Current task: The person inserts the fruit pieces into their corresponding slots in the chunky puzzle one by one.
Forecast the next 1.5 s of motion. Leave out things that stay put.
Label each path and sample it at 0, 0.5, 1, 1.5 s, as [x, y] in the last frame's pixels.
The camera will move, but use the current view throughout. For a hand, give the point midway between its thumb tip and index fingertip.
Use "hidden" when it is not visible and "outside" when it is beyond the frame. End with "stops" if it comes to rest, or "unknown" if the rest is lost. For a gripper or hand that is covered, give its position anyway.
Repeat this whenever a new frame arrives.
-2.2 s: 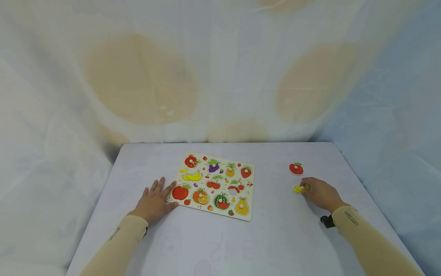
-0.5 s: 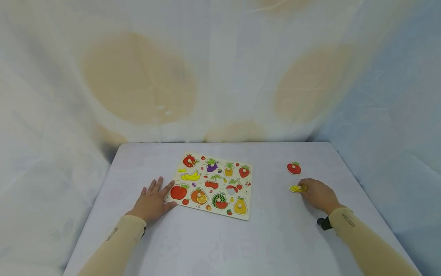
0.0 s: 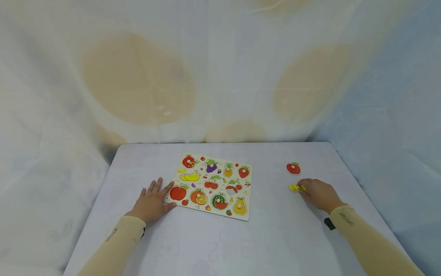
yellow banana puzzle piece: [297, 188] [297, 188] [283, 180] hidden
right hand: [299, 191] [299, 190] [284, 182] unknown

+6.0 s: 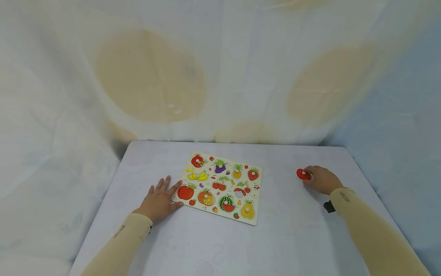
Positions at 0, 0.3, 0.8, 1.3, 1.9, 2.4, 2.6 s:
red apple puzzle piece: [304, 175] [303, 175] [304, 176] [304, 176] [304, 176] [276, 170] hidden
right hand: [305, 177] [304, 177] [304, 178] [305, 178] [305, 178] [277, 173] unknown

